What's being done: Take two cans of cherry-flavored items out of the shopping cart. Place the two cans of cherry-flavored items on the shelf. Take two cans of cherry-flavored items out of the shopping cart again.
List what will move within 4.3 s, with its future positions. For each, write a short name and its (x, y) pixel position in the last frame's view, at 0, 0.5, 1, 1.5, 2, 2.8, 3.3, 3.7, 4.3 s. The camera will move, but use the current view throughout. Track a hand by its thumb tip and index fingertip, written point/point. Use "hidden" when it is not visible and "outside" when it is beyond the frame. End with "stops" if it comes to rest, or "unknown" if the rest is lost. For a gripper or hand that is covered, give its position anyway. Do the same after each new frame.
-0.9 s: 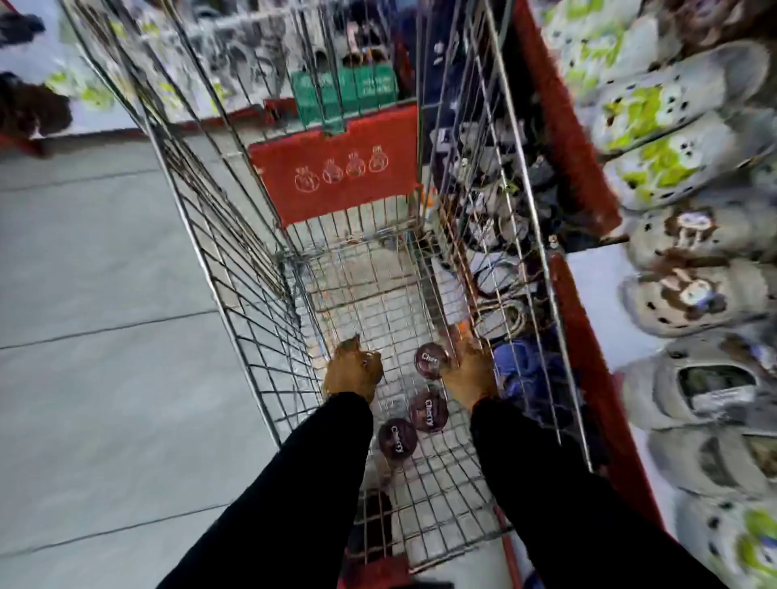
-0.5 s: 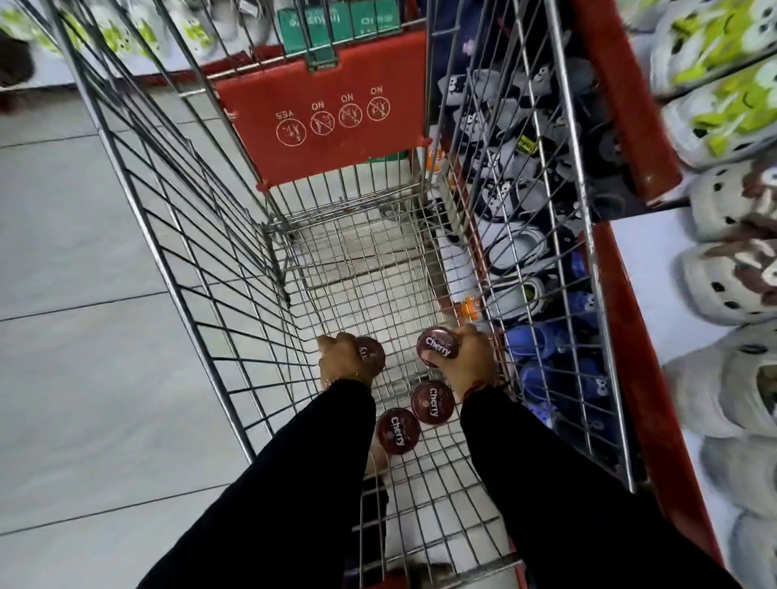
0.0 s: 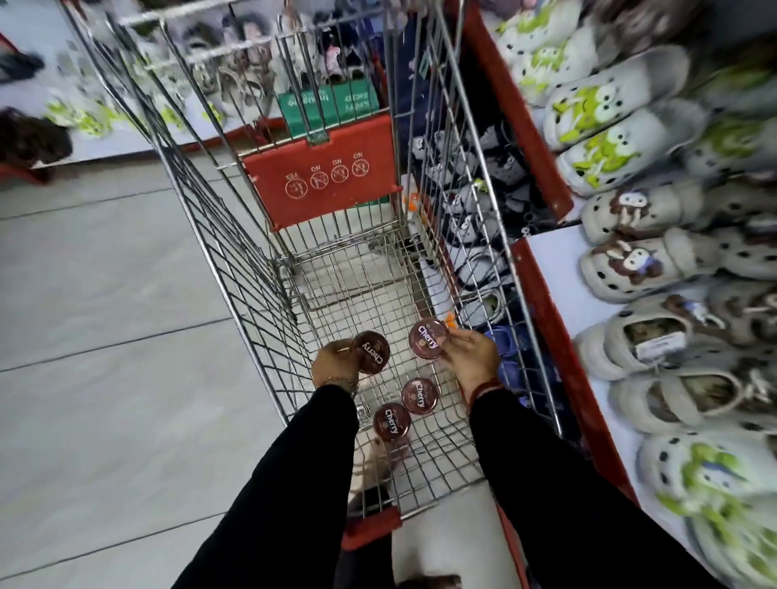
round maroon Cherry tin: (370, 352) (448, 329) hidden hidden hidden hidden hidden hidden hidden
round maroon Cherry tin: (429, 339) (586, 318) hidden hidden hidden hidden hidden hidden hidden
left hand: (365, 353)/(358, 345) (428, 339)/(410, 321) unknown
right hand: (438, 344)/(447, 335) (631, 354)/(630, 330) unknown

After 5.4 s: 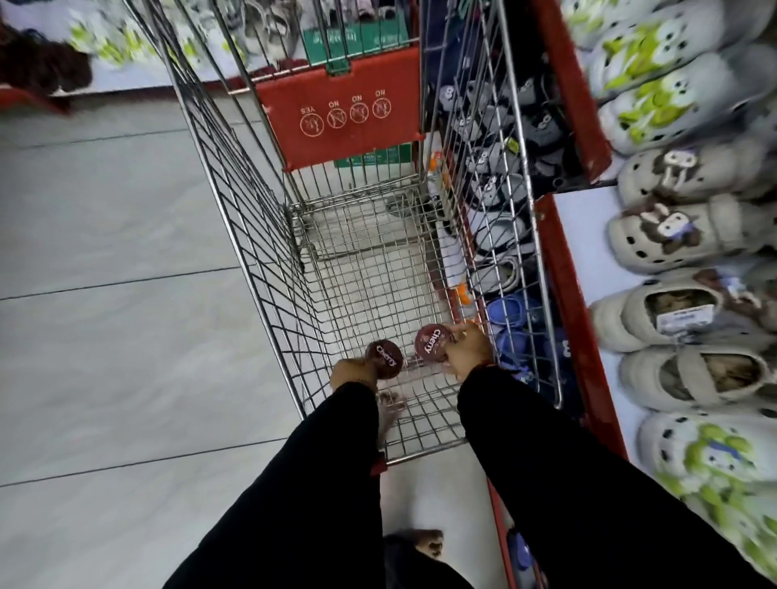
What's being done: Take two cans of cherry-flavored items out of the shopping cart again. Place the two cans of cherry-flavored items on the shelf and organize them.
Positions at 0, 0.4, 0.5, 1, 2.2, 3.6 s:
round maroon Cherry tin: (384, 358) (394, 304) (414, 296) outside hidden hidden
round maroon Cherry tin: (435, 342) (457, 301) (497, 297) hidden hidden hidden
left hand: (379, 359)/(373, 363) (387, 316)/(375, 315) (400, 313)/(387, 307) unknown
right hand: (443, 344)/(445, 330) (476, 312)/(486, 298) (517, 319)/(525, 300) unknown

